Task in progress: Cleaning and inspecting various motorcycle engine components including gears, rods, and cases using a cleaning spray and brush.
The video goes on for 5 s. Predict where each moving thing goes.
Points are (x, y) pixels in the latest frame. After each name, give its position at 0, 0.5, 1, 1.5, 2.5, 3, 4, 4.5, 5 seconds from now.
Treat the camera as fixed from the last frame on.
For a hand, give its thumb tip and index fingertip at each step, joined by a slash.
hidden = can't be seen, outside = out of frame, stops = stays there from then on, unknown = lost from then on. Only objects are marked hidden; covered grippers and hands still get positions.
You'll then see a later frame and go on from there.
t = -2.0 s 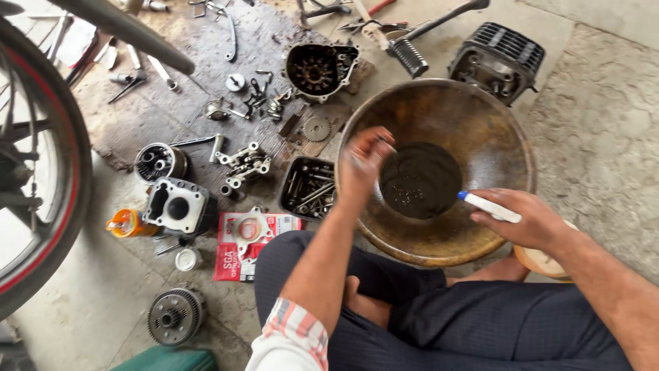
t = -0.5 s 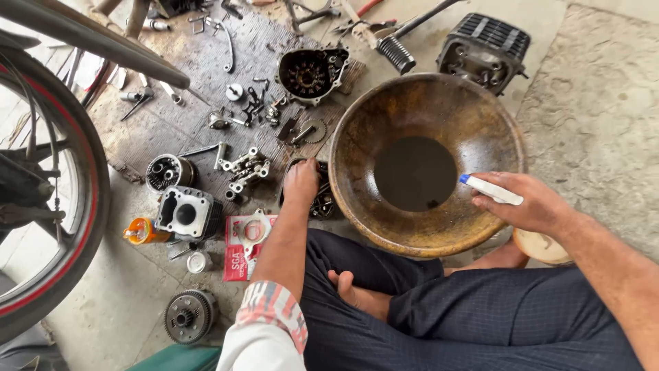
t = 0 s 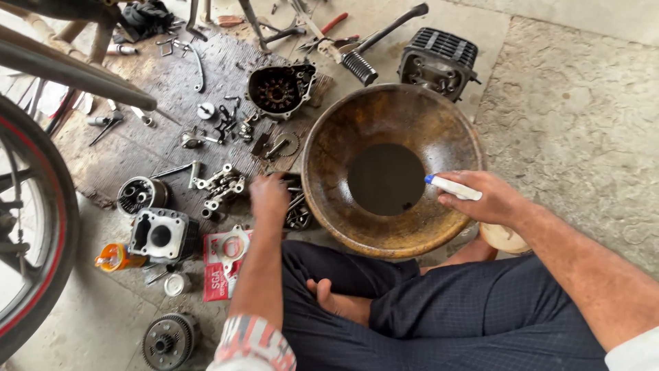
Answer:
spray bottle with white head and blue nozzle: (456, 189) (444, 193) (428, 198) stops
short steel shaft: hidden (366, 175) (387, 177) (390, 184) (393, 188) stops
left hand: (283, 186)/(279, 175) (369, 182)/(378, 177) (392, 184)/(399, 179) (397, 189)/(399, 180) (381, 197)/(394, 182) (388, 193)/(396, 182) (388, 191)/(395, 182) (387, 193)/(396, 180) (399, 192)/(396, 168)
right hand: (441, 202)/(434, 178) (431, 206)/(425, 182) (417, 211)/(411, 189) stops

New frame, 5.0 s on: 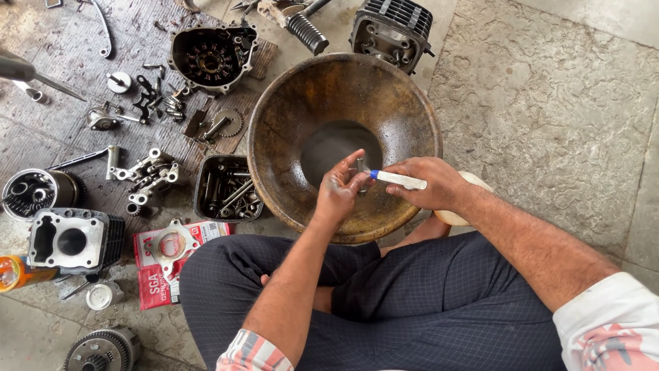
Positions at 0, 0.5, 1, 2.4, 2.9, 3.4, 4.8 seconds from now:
spray bottle with white head and blue nozzle: (401, 180) (401, 181) (405, 175) (425, 178) (424, 174) (430, 174) (403, 184)
short steel shaft: (361, 173) (360, 174) (349, 159) (218, 122) stops
left hand: (368, 175)/(364, 149) (360, 170)/(364, 155) (351, 160)/(349, 153) (199, 117)/(198, 105) (247, 180)/(259, 171) (242, 171)/(251, 158) (360, 167)/(363, 158)
right hand: (387, 192)/(382, 176) (388, 194)/(379, 171) (391, 191)/(383, 170) (407, 194)/(403, 173) (407, 192)/(401, 171) (417, 189)/(406, 168) (393, 198)/(384, 173)

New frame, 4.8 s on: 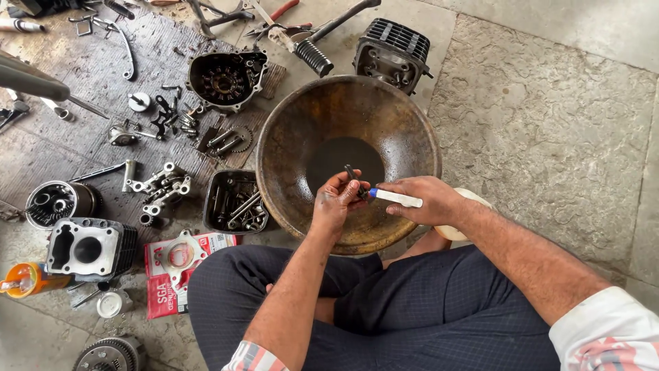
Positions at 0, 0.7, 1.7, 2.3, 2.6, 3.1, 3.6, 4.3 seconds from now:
spray bottle with white head and blue nozzle: (397, 198) (398, 196) (397, 194) (398, 193) (396, 197) (395, 202) (400, 190) (424, 192)
short steel shaft: (352, 177) (363, 187) (363, 186) (360, 182) (353, 181) (353, 181) (350, 173) (236, 134)
left hand: (356, 181)/(359, 173) (365, 186)/(370, 176) (363, 192)/(371, 181) (361, 189)/(361, 169) (351, 182)/(355, 169) (353, 182)/(349, 169) (354, 183)/(355, 169) (236, 132)/(238, 132)
right hand: (388, 211)/(379, 187) (386, 208)/(378, 187) (386, 204)/(382, 190) (386, 204)/(383, 191) (384, 210)/(377, 193) (385, 213)/(380, 197) (391, 206)/(380, 183) (411, 207)/(402, 186)

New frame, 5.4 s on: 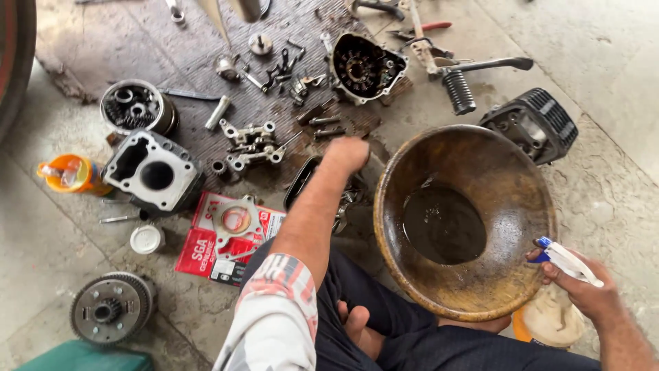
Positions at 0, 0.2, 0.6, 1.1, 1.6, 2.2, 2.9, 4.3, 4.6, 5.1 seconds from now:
spray bottle with white head and blue nozzle: (569, 263) (569, 267) (560, 270) (568, 271) (565, 269) (570, 272) (576, 278) (551, 280) (533, 278) (523, 278)
left hand: (361, 154)/(362, 151) (358, 152)/(357, 151) (326, 130)/(317, 125) (332, 139)/(325, 128) (322, 193)/(320, 189) (309, 180)/(304, 184) (314, 183)/(308, 183) (480, 228)/(482, 209) (478, 235)/(485, 222) (489, 254)/(496, 236)
right hand: (546, 268)/(542, 251) (543, 271)/(536, 256) (534, 276)/(528, 259) (538, 276)/(531, 261) (536, 274)/(528, 258) (547, 278)/(540, 256) (551, 285)/(542, 267) (529, 287)/(523, 262) (513, 287)/(508, 264) (507, 284)/(505, 264)

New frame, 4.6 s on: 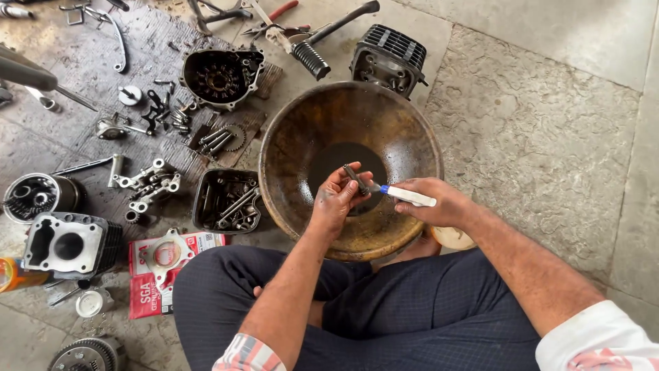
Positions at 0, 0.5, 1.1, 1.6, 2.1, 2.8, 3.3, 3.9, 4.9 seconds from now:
spray bottle with white head and blue nozzle: (410, 196) (403, 199) (405, 197) (401, 198) (403, 199) (402, 198) (401, 199) (399, 204) (400, 194)
short steel shaft: (356, 179) (365, 183) (368, 189) (367, 189) (370, 190) (369, 190) (362, 183) (358, 182) (347, 173)
left hand: (353, 179)/(358, 165) (368, 192)/(371, 173) (360, 192)/(366, 182) (360, 191)/(366, 181) (362, 193)/(369, 182) (362, 192)/(369, 183) (363, 191)/(363, 168) (358, 180)/(356, 171) (350, 176)/(349, 165)
right hand: (395, 211)/(388, 193) (390, 211)/(387, 194) (389, 211)/(382, 190) (389, 209)/(388, 195) (390, 211)/(386, 194) (389, 207)/(389, 198) (388, 209)/(383, 192) (386, 216)/(381, 197) (388, 210)/(379, 184)

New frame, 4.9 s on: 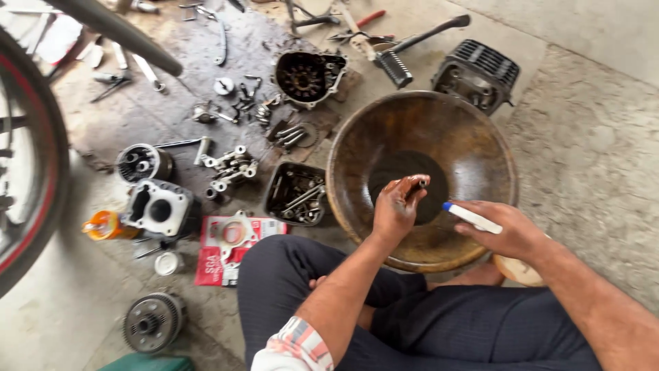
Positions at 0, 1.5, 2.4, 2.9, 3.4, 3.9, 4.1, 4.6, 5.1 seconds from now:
spray bottle with white head and blue nozzle: (475, 218) (496, 216) (495, 208) (495, 205) (473, 223) (459, 223) (460, 219) (472, 214) (477, 211)
short steel shaft: (417, 187) (292, 138) stops
pair of long thin steel rods: (304, 198) (304, 198) hidden hidden (394, 182) (408, 181) (412, 182) (425, 191) (429, 197)
left hand: (422, 191)/(423, 179) (297, 163)/(298, 158) (304, 185)/(305, 185) (289, 187)/(290, 188) (397, 181)/(403, 180) (415, 191)/(420, 186) (422, 190)/(423, 188) (427, 208)/(434, 199) (420, 207)/(430, 192)
right hand: (458, 233)/(452, 204) (474, 226)/(470, 206) (473, 220)/(470, 199) (474, 216)/(471, 200) (457, 235)/(451, 211) (445, 233)/(443, 211) (446, 230)/(447, 214) (454, 222)/(455, 208) (457, 218)/(460, 208)

